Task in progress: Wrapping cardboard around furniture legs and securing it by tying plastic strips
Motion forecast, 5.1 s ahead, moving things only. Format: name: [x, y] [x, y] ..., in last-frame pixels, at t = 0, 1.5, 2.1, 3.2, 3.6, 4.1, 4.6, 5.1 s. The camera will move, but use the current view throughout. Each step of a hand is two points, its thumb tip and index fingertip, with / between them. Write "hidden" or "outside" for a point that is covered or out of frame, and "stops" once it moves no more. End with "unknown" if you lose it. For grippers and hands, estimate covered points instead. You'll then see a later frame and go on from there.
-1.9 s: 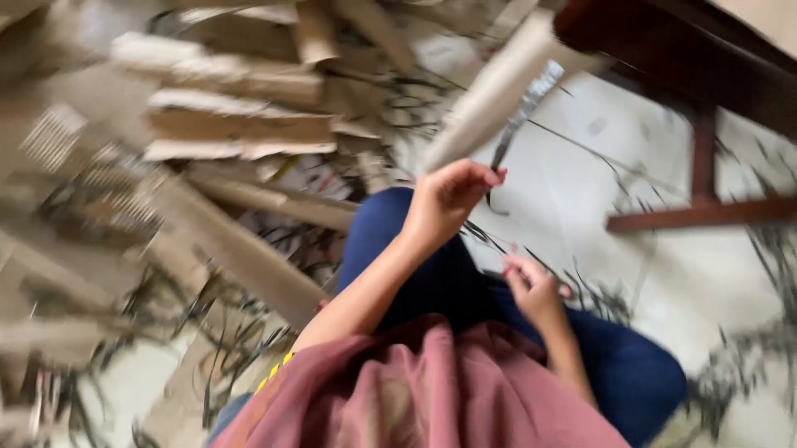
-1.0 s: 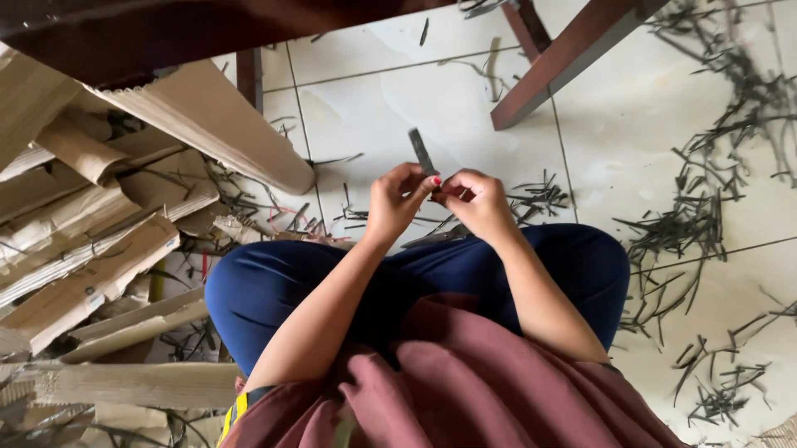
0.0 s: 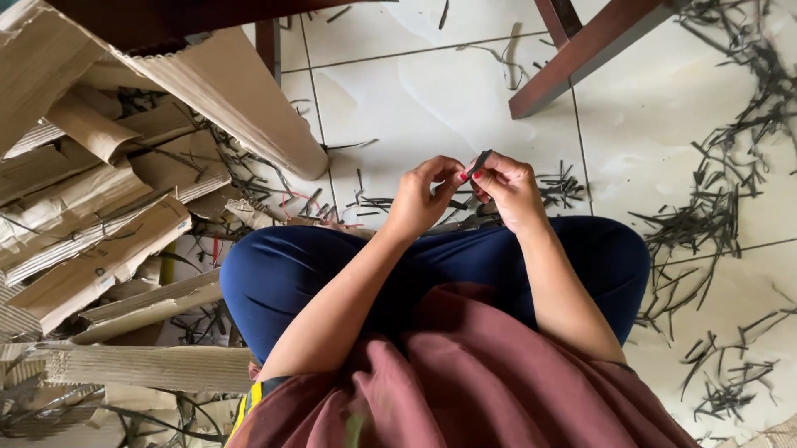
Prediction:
black plastic strip: [474, 167] [465, 163] [467, 159] [451, 182] [418, 172] [429, 150] [366, 155] [402, 99]
thin silvery plastic strip: hidden hidden hidden hidden hidden hidden [490, 132] [452, 109]
left hand: [465, 173]/[464, 171] [463, 161]/[460, 160] [461, 161]/[459, 157] [439, 140]/[446, 147] [417, 131]/[414, 132] [407, 125]/[434, 130] [323, 104]/[347, 125] [391, 104]/[404, 104]
right hand: [472, 169]/[470, 172] [467, 169]/[464, 174] [475, 165]/[472, 165] [477, 164]/[478, 164] [472, 207]/[466, 206] [460, 185]/[458, 167] [496, 162]/[494, 179] [454, 179]/[458, 145]

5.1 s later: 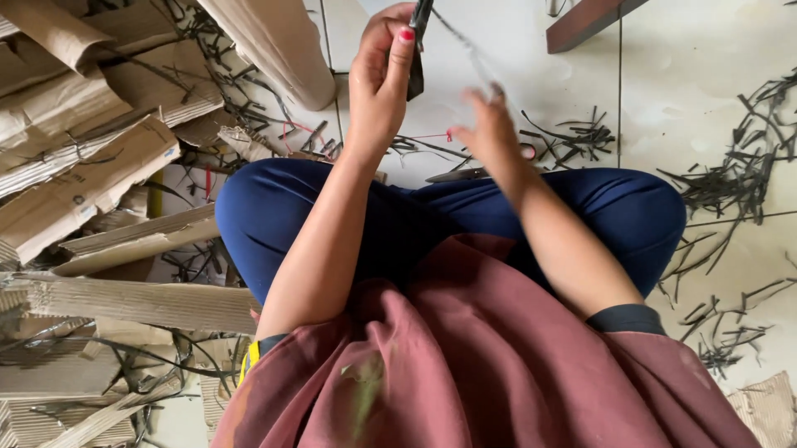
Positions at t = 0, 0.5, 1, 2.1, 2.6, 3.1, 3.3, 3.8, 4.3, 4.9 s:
black plastic strip: [420, 31] [429, 31] [455, 87] [490, 97] [484, 98] [481, 100] [480, 105] [437, 76] [369, 105] [440, 83]
thin silvery plastic strip: [471, 50] [447, 28] stops
thin black plastic strip: hidden hidden hidden hidden hidden hidden hidden [521, 113] [509, 79] [494, 35]
left hand: [407, 36]/[420, 38] [425, 39]/[432, 49] [448, 84]/[452, 79] [474, 119]/[477, 115] [482, 122]/[476, 109] [475, 122]/[472, 113] [476, 127]/[469, 110] [408, 61]/[418, 62] [328, 41]/[332, 36] [445, 79]/[441, 84]
right hand: [456, 134]/[464, 95] [447, 129]/[443, 132] [494, 80]/[488, 69] [493, 119]/[493, 117] [488, 128]/[487, 125] [487, 122]/[491, 121] [492, 123]/[492, 125] [510, 106]/[509, 89] [530, 98]/[535, 73] [471, 114]/[464, 101]

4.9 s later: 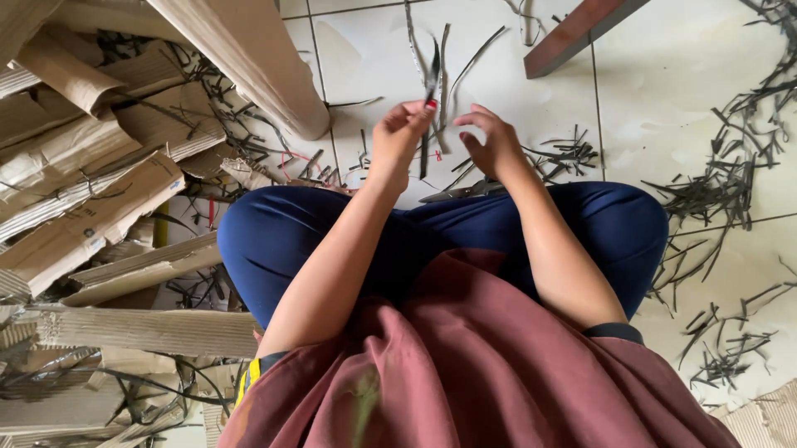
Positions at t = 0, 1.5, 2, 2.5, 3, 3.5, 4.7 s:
black plastic strip: [430, 106] [478, 114] [408, 103] [422, 118] [435, 132] [447, 127] [457, 108]
thin curved plastic strip: hidden hidden [489, 116] [485, 97] [481, 82] [412, 53] [412, 53]
left hand: [434, 103]/[431, 107] [470, 124]/[469, 124] [397, 97]/[405, 105] [406, 128]/[427, 138] [427, 131]/[419, 142] [446, 117]/[450, 122] [437, 98]/[445, 97]
right hand: [462, 134]/[455, 122] [479, 128]/[476, 131] [515, 109]/[508, 107] [511, 179]/[513, 167] [490, 100]/[522, 67] [456, 140]/[460, 121] [483, 121]/[480, 120]

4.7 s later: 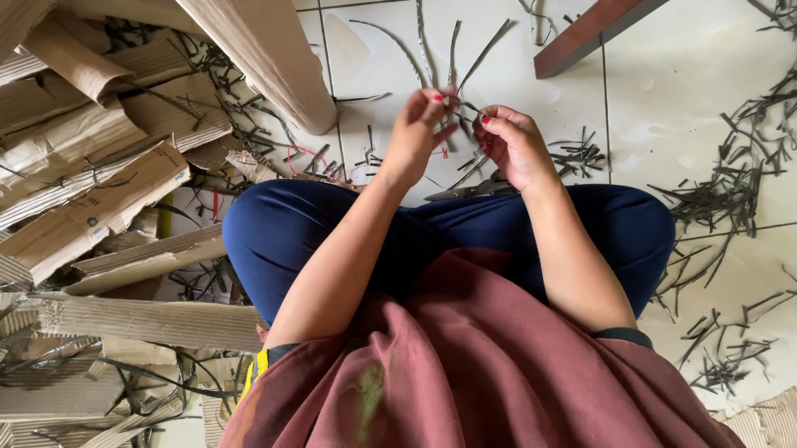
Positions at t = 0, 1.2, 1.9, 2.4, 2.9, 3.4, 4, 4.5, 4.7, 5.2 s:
black plastic strip: [458, 107] [389, 85] [430, 95] [435, 113] [458, 133] [396, 97] [316, 62] [244, 31] [223, 35] [200, 58]
thin black plastic strip: hidden [508, 112] [513, 83] [506, 99] stops
rolled corrugated cardboard sleeve: [268, 60] [268, 60] [268, 60] [268, 60] [268, 60] [268, 60] [268, 60] [268, 60] [268, 60] [209, 77]
left hand: [438, 97]/[446, 96] [342, 74]/[358, 58] [408, 78]/[412, 80] [428, 100]/[428, 104] [465, 103]/[467, 102] [368, 98]/[369, 95] [181, 50]/[183, 10] [199, 48]/[205, 25] [158, 54]/[158, 30] [146, 74]/[146, 45]
right hand: [484, 120]/[481, 119] [524, 143]/[527, 152] [483, 115]/[501, 99] [409, 186]/[423, 182] [477, 133]/[458, 144] [440, 47]/[431, 50] [376, 4]/[371, 5] [354, 16]/[351, 29] [361, 23]/[349, 0] [242, 69]/[295, 49]

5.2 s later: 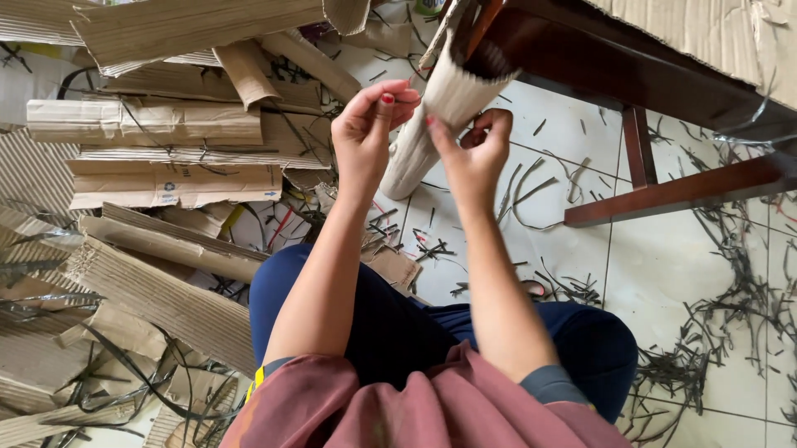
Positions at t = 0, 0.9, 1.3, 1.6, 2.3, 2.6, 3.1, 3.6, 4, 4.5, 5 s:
black plastic strip: [420, 105] [475, 131] [478, 135] [467, 134] [468, 110] [474, 116] [462, 125] [455, 113] [455, 105] [462, 123] [467, 123]
rolled corrugated cardboard sleeve: [438, 118] [454, 87] stops
left hand: [390, 98]/[401, 83] [480, 126]/[484, 121] [482, 125]/[482, 120] [476, 127]/[497, 125] [471, 126]/[477, 134] [470, 115]/[468, 113] [471, 149]/[459, 128] [437, 110]/[445, 122] [421, 92]/[431, 103] [455, 112]/[459, 123] [463, 118]/[471, 129]
right hand: [433, 122]/[474, 127] [499, 172]/[492, 124] [481, 154]/[476, 147] [464, 145]/[459, 146] [471, 113]/[461, 117] [489, 126]/[478, 125] [478, 122]/[472, 127] [469, 129]/[468, 143] [486, 122]/[488, 132] [476, 134]/[473, 142] [456, 127]/[469, 119]

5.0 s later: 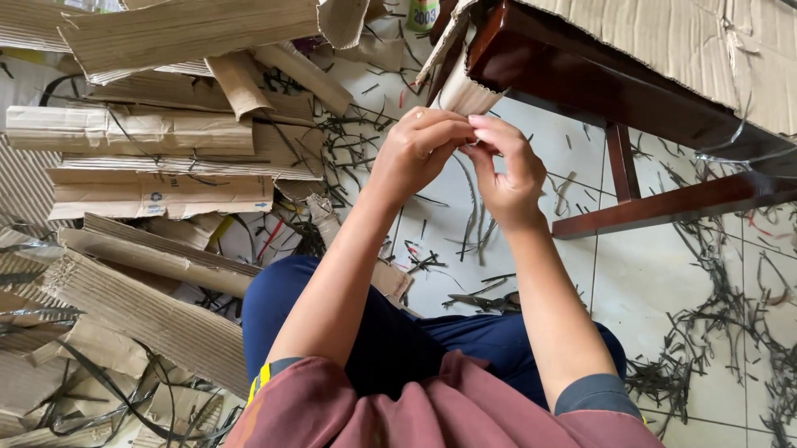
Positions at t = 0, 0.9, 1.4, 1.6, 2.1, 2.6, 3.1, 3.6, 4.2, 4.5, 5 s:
black plastic strip: [471, 134] [462, 117] [465, 108] [462, 113] [457, 120] [461, 118] stops
thin curved plastic strip: [473, 199] [473, 199] [473, 199] [473, 199] [473, 199] [473, 199] [473, 199] [473, 199] [484, 179] [478, 187] [480, 197]
left hand: [466, 129]/[474, 139] [454, 136]/[439, 72] [450, 126]/[396, 65] [455, 124]/[409, 70] [460, 130]/[422, 92] [438, 117]/[416, 127] [439, 166]/[435, 151] [450, 275]/[455, 261] [440, 266]/[444, 240] [455, 245]/[463, 207] [465, 183]/[461, 206]
right hand: [460, 137]/[473, 131] [476, 130]/[473, 117] [472, 129]/[468, 113] [472, 129]/[465, 122] [471, 124]/[466, 129] [497, 103]/[492, 113] [496, 198]/[498, 196] [499, 256]/[495, 237] [458, 247]/[456, 248] [472, 224]/[470, 221] [485, 220]/[481, 213]

